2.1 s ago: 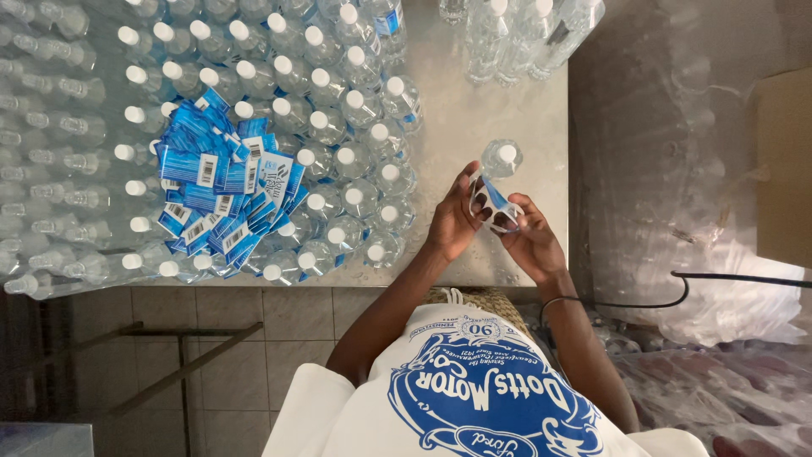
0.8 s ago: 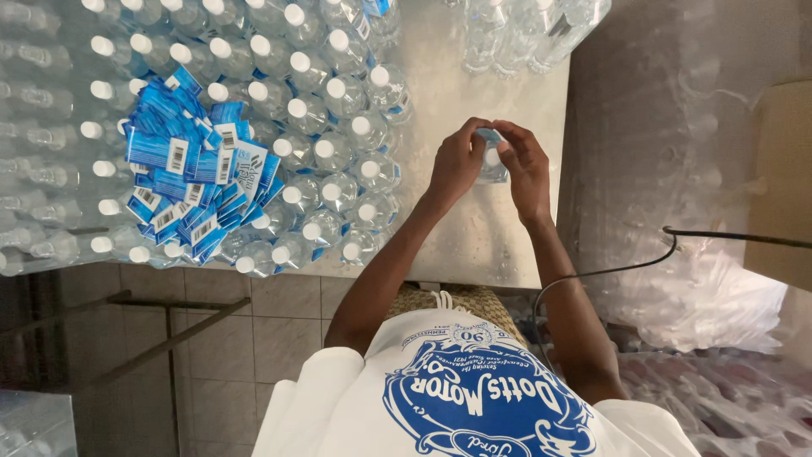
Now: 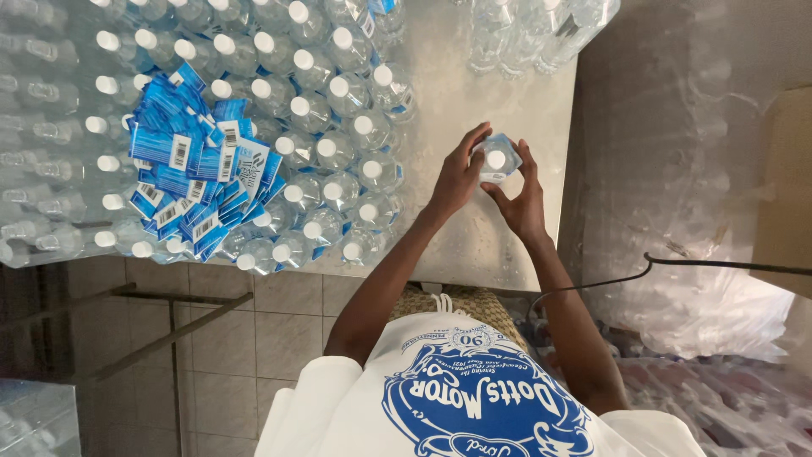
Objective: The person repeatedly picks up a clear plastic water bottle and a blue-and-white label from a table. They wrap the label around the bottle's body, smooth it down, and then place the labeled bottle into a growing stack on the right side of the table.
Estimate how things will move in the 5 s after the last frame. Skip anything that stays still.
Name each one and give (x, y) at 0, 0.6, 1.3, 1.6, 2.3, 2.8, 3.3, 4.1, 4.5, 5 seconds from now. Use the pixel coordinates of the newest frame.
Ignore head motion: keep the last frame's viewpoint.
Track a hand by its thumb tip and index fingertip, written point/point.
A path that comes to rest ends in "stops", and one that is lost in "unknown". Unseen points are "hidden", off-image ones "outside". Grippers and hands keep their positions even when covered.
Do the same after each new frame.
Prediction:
clear plastic water bottle: (496, 160) (496, 162) (496, 162) (495, 161) (494, 162) (493, 160) (493, 160) (492, 161) (485, 163) (430, 91)
blue-and-white label sleeve: (500, 151) (498, 154) (500, 154) (499, 156) hidden hidden hidden hidden hidden (436, 108)
left hand: (478, 152)/(488, 123) (477, 163)/(484, 133) (491, 179)/(485, 137) (491, 181)/(485, 137) (475, 144)/(488, 130) (474, 175)/(486, 132) (484, 186)/(478, 140) (470, 146)/(483, 134) (477, 137)/(479, 123) (322, 229)/(328, 212)
right hand: (481, 185)/(527, 140) (479, 194)/(508, 159) (488, 188)/(525, 143) (485, 187)/(526, 140) (479, 184)/(516, 146) (496, 182)/(516, 148) (514, 170)/(515, 148) (513, 163)/(510, 145) (472, 184)/(502, 150) (414, 117)/(458, 81)

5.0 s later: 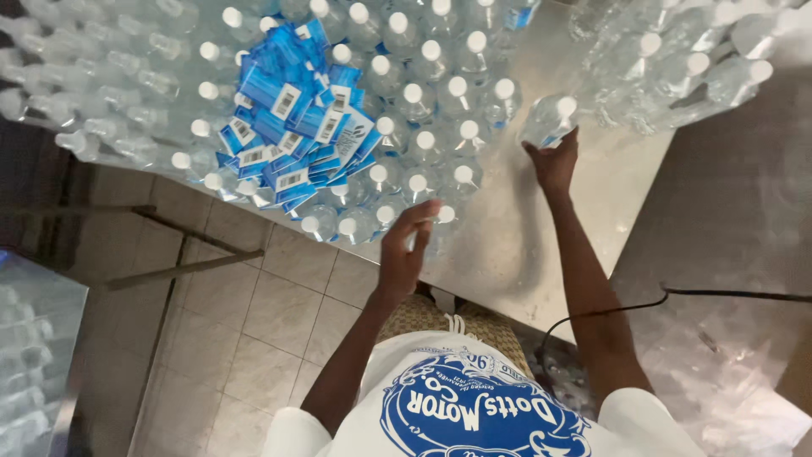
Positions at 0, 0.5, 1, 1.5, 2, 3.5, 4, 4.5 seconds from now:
clear plastic water bottle: (549, 121) (534, 49) stops
blue-and-white label sleeve: (548, 138) (532, 68) (527, 74) stops
clear plastic water bottle: hidden hidden hidden (623, 95) (550, 203) (562, 218) stops
blue-and-white label sleeve: hidden hidden hidden (305, 153) (447, 212) (517, 244) (527, 238) (530, 242)
left hand: (428, 221)/(440, 206) (273, 192)/(282, 156) (286, 164)/(289, 161) (279, 164)/(291, 150) (429, 205)/(416, 189) (511, 252)/(514, 224) (521, 241)/(519, 209) (527, 240)/(522, 220)
right hand: (518, 140)/(573, 119) (534, 105)/(541, 66) (691, 70)/(729, 41) (619, 66)/(641, 57) (559, 194)/(581, 187) (532, 248)/(533, 243) (548, 243)/(544, 250) (542, 249)/(547, 246)

